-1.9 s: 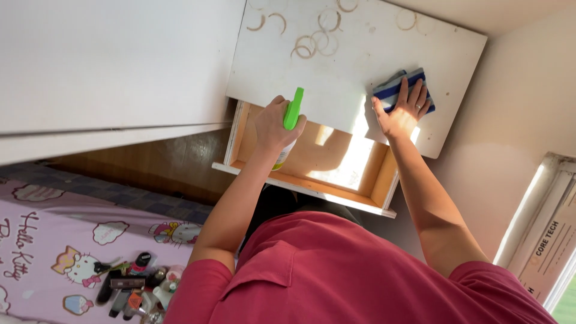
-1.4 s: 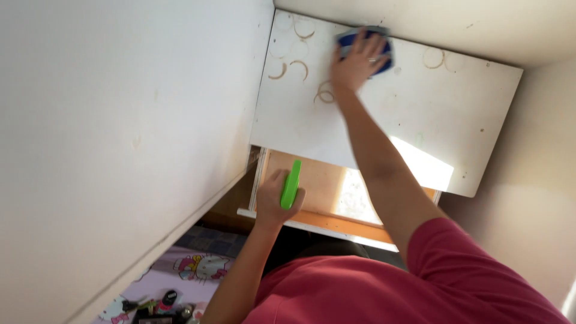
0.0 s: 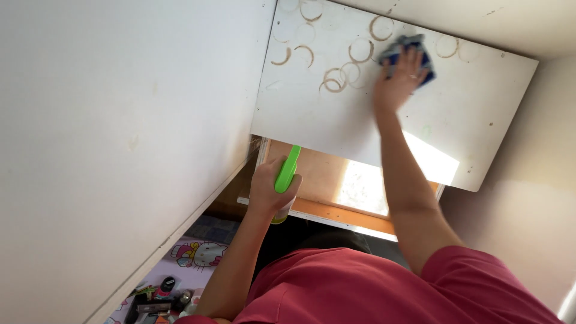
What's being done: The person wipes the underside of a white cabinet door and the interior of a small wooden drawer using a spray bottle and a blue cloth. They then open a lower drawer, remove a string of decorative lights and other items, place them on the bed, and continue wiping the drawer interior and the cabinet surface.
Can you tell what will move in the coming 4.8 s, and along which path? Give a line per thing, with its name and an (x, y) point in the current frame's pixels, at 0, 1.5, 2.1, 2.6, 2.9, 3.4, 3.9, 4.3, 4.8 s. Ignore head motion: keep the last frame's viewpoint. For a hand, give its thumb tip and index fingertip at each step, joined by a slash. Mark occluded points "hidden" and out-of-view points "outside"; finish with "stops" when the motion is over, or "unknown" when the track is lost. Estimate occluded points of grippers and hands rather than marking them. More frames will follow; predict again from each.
spray bottle with green trigger head: (284, 185) (272, 183) (272, 178) (271, 164) (271, 187) (273, 188) (273, 193) (308, 187) (362, 166)
blue and grey striped cloth: (407, 60) (291, 32) (293, 28) (329, 64) (286, 56) (292, 26) (384, 41) (357, 27) (525, 78)
left hand: (295, 176)/(286, 179) (281, 173)/(270, 181) (281, 165)/(271, 173) (280, 151)/(270, 161) (280, 178)/(270, 184) (281, 180)/(270, 187) (286, 184)/(274, 188) (318, 181)/(309, 184) (377, 162)/(362, 165)
right hand: (387, 61)/(403, 46) (283, 46)/(275, 28) (277, 42)/(276, 27) (315, 79)/(313, 64) (268, 72)/(267, 52) (275, 40)/(274, 22) (365, 42)/(381, 29) (337, 40)/(341, 20) (514, 81)/(533, 74)

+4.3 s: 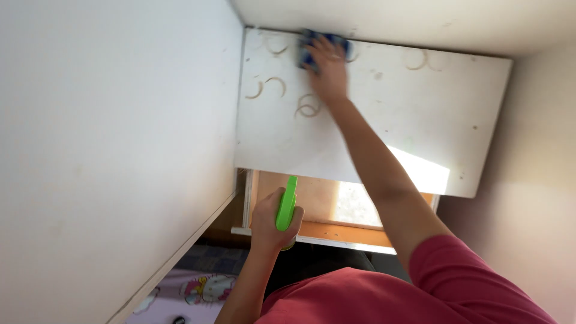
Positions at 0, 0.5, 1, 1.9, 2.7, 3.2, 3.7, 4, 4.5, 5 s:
spray bottle with green trigger head: (285, 216) (337, 189) (314, 208) (288, 208) (291, 233) (274, 262) (309, 243) (339, 246) (289, 257) (338, 218)
blue and grey striped cloth: (323, 51) (503, 75) (341, 97) (462, 117) (383, 132) (316, 120) (433, 181) (469, 189) (293, 120) (486, 124)
left hand: (296, 208)/(287, 212) (353, 183)/(337, 187) (326, 201)/(320, 198) (301, 197)/(294, 200) (302, 221)/(297, 223) (285, 249)/(276, 253) (321, 234)/(314, 233) (352, 239)/(341, 240) (299, 245)/(297, 244) (351, 212)/(350, 207)
right hand: (307, 65)/(306, 47) (493, 79)/(511, 70) (331, 106)/(328, 94) (446, 118)/(462, 107) (376, 152)/(373, 126) (306, 134)/(302, 116) (413, 190)/(430, 179) (448, 190)/(463, 179) (282, 134)/(273, 120) (463, 128)/(477, 113)

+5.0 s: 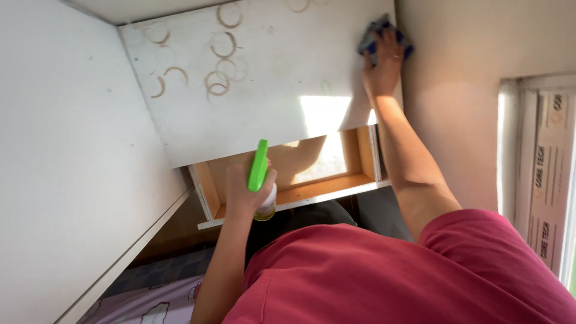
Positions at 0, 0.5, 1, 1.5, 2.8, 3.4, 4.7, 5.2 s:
spray bottle with green trigger head: (260, 181) (203, 215) (246, 165) (212, 206) (202, 225) (223, 197) (219, 189) (222, 194)
blue and grey striped cloth: (385, 41) (159, 73) (378, 4) (253, 24) (163, 80) (357, 64) (254, 15) (362, 13)
left hand: (269, 171)/(269, 166) (212, 203)/(201, 212) (255, 151)/(239, 161) (219, 193)/(210, 199) (209, 213)/(201, 221) (230, 185)/(221, 188) (226, 177)/(219, 183) (230, 181)/(222, 186)
right hand: (368, 53)/(374, 33) (155, 94)/(140, 80) (364, 10)/outside (238, 34)/(241, 12) (158, 101)/(141, 85) (341, 67)/(346, 49) (248, 37)/(238, 13) (345, 16)/outside

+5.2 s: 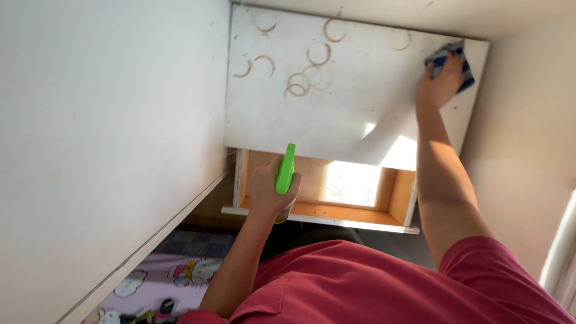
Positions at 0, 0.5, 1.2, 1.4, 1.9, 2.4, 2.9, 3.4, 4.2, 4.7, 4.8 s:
spray bottle with green trigger head: (284, 184) (270, 193) (278, 199) (269, 202) (264, 201) (257, 200) (256, 206) (283, 190) (310, 203) (314, 211) (296, 214)
blue and grey striped cloth: (450, 67) (280, 27) (349, 60) (293, 119) (317, 80) (326, 41) (259, 49) (418, 55) (324, 42) (447, 60) (391, 51)
left hand: (296, 175)/(286, 177) (281, 186)/(269, 191) (291, 190)/(276, 194) (278, 195)/(271, 193) (276, 191)/(262, 196) (267, 186)/(256, 195) (267, 198)/(256, 201) (295, 181)/(283, 186) (321, 196)/(308, 201) (328, 205)/(314, 209) (309, 208)/(294, 212)
right hand: (433, 64)/(449, 52) (264, 45)/(260, 24) (328, 68)/(339, 49) (280, 139)/(274, 121) (303, 94)/(299, 77) (309, 48)/(312, 31) (248, 65)/(240, 48) (401, 62)/(412, 45) (306, 55)/(305, 35) (429, 55)/(447, 44) (370, 49)/(387, 34)

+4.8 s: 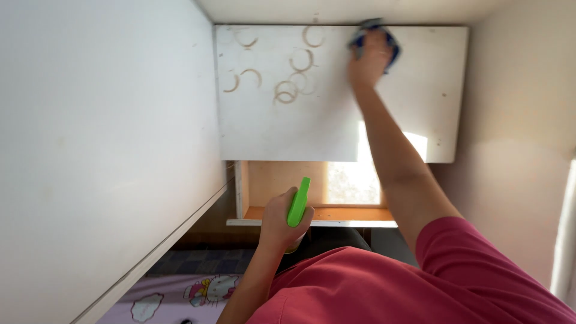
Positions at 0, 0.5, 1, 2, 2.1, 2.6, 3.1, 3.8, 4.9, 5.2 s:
spray bottle with green trigger head: (295, 215) (278, 209) (287, 194) (296, 199) (289, 204) (254, 211) (298, 192) (255, 208) (236, 205) (237, 202)
blue and grey striped cloth: (374, 46) (308, 42) (437, 64) (444, 98) (437, 95) (252, 94) (438, 115) (304, 75) (240, 53) (248, 104)
left hand: (308, 207)/(293, 213) (291, 199)/(279, 204) (297, 180)/(291, 185) (306, 187)/(297, 190) (298, 193)/(291, 192) (266, 201)/(256, 205) (309, 180)/(297, 191) (264, 199)/(253, 206) (244, 192)/(233, 203) (244, 190)/(235, 198)
right hand: (353, 47)/(368, 30) (292, 58)/(290, 37) (421, 62)/(434, 48) (424, 100)/(437, 85) (417, 94)/(431, 81) (240, 112)/(233, 95) (420, 116)/(434, 100) (292, 89)/(287, 71) (235, 69)/(223, 54) (244, 123)/(231, 108)

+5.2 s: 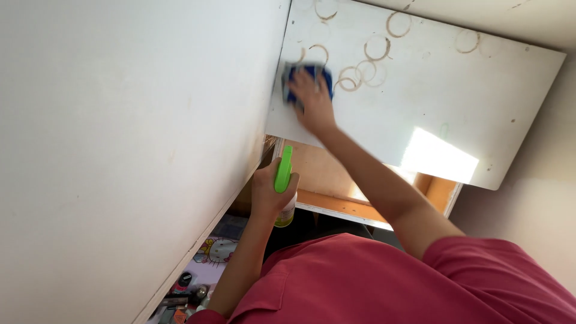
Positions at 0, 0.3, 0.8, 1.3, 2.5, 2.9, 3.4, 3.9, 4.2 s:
spray bottle with green trigger head: (284, 185) (299, 178) (336, 185) (305, 192) (299, 204) (344, 201) (310, 215) (317, 212) (373, 221)
blue and grey striped cloth: (306, 84) (307, 53) (543, 85) (333, 24) (320, 76) (434, 115) (390, 106) (381, 144) (505, 175)
left hand: (292, 175)/(282, 182) (310, 168)/(298, 175) (349, 176)/(344, 179) (316, 185)/(304, 190) (310, 193)/(306, 197) (358, 194)/(353, 194) (322, 210)/(314, 208) (330, 206)/(319, 206) (388, 211)/(376, 215)
right hand: (296, 103)/(287, 84) (294, 70)/(289, 51) (527, 78)/(548, 70) (319, 41)/(316, 15) (308, 96)/(301, 73) (415, 127)/(423, 106) (365, 116)/(375, 98) (358, 156)/(365, 139) (485, 173)/(501, 162)

